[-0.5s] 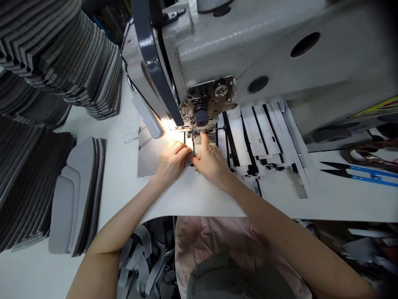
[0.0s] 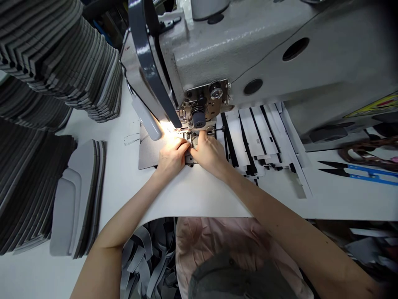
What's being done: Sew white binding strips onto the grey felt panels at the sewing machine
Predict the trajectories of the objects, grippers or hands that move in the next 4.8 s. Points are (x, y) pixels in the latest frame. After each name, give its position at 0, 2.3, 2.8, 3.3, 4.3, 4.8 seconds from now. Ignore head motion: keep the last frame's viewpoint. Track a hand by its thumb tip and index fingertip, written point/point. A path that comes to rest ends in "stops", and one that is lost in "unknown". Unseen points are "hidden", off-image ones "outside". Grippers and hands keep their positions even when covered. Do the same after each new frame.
right hand: (195, 147)/(198, 137) (207, 212)/(208, 186) unknown

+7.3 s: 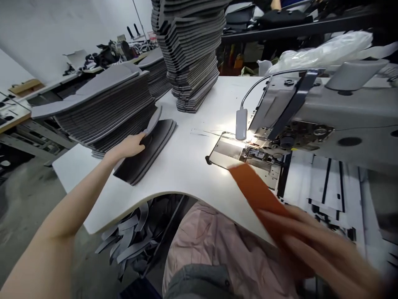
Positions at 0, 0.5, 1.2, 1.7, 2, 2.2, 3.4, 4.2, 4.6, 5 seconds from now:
grey felt panel: (140, 140) (202, 203) (203, 200) (207, 191) (216, 187) (214, 188) (209, 198) (205, 201) (206, 196) (209, 193)
orange fabric strip: (267, 212) (227, 154) hidden hidden hidden hidden hidden hidden hidden hidden
white binding strip with black edge: hidden hidden hidden hidden hidden hidden hidden (267, 183) (228, 214) (227, 204)
left hand: (143, 140)/(144, 137) (218, 152)/(221, 149) (239, 155)/(232, 153) (242, 153)/(231, 152) unknown
right hand: (275, 232)/(265, 214) (220, 186)/(226, 163) (226, 189)/(227, 171) (226, 188)/(226, 173) (236, 186)/(235, 171) (237, 185)/(236, 171) (298, 181)/(304, 181) (264, 187)/(259, 191) (248, 171)/(240, 174) (242, 187)/(241, 191)

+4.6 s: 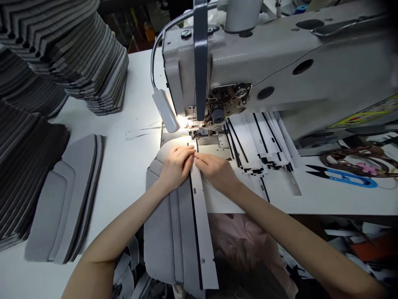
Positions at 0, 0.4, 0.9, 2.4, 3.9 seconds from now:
grey felt panel: (171, 218) (173, 213) (175, 202) (170, 167) (173, 145)
white binding strip with black edge: (201, 218) (197, 207) (196, 194) (194, 168) (195, 147)
right hand: (200, 160)/(195, 165) (203, 179)/(203, 183) (205, 222)/(208, 231) (200, 199)/(195, 177) (200, 173)/(197, 169)

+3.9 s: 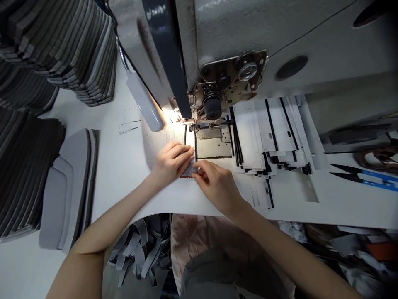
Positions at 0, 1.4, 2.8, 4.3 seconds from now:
grey felt panel: (165, 141) (165, 136) (169, 124) hidden
left hand: (191, 157)/(196, 153) (183, 151)/(196, 147) (183, 130)/(187, 133) unknown
right hand: (196, 173)/(193, 168) (204, 163)/(194, 163) (201, 147)/(196, 146) unknown

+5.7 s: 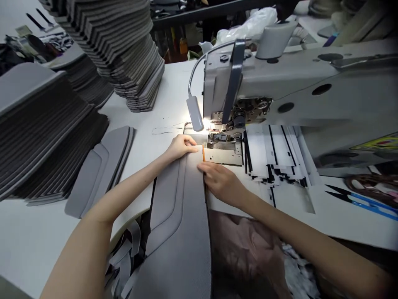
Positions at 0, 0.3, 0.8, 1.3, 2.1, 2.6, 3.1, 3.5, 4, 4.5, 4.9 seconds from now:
large grey felt panel: (178, 224) (185, 208) (191, 186) (191, 189) (193, 193) (184, 208) (181, 206) (183, 195) (189, 188) stops
white binding strip with black edge: hidden hidden hidden hidden hidden (287, 146) (280, 144) (205, 199) (206, 198) (208, 198) (209, 190)
left hand: (200, 151)/(196, 147) (205, 151)/(199, 147) (210, 144)/(203, 140) (207, 142)/(206, 142) (206, 151)/(215, 150) (205, 152)/(214, 151) (204, 153)/(214, 152) (204, 153)/(214, 153) (212, 156)/(216, 155) (214, 153)/(215, 156) (214, 151)/(214, 155)
right hand: (207, 177)/(201, 178) (210, 173)/(205, 177) (215, 165)/(210, 170) (216, 163)/(211, 169) (280, 146)/(277, 146) (287, 153)/(290, 155) (285, 164)/(276, 158) (199, 253)/(190, 248) (209, 226)/(200, 212) (212, 210)/(214, 176) (213, 198)/(211, 171)

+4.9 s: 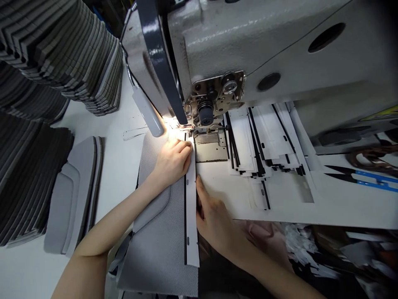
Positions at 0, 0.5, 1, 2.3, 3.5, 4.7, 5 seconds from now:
large grey felt panel: (160, 212) (161, 199) (163, 186) (164, 166) (161, 156) stops
white binding strip with black edge: (192, 199) (191, 184) (190, 174) (191, 153) (190, 146) stops
left hand: (191, 152)/(194, 154) (191, 147)/(192, 150) (190, 151)/(194, 151) (190, 149)/(194, 151) (191, 164)/(194, 163) (194, 165)/(193, 169) (192, 169)/(196, 170)
right hand: (199, 207)/(193, 175) (197, 205)/(194, 172) (195, 201)/(196, 172) (199, 170)/(200, 142) (198, 170)/(197, 145) (199, 172)/(199, 163) (210, 182)/(203, 190)

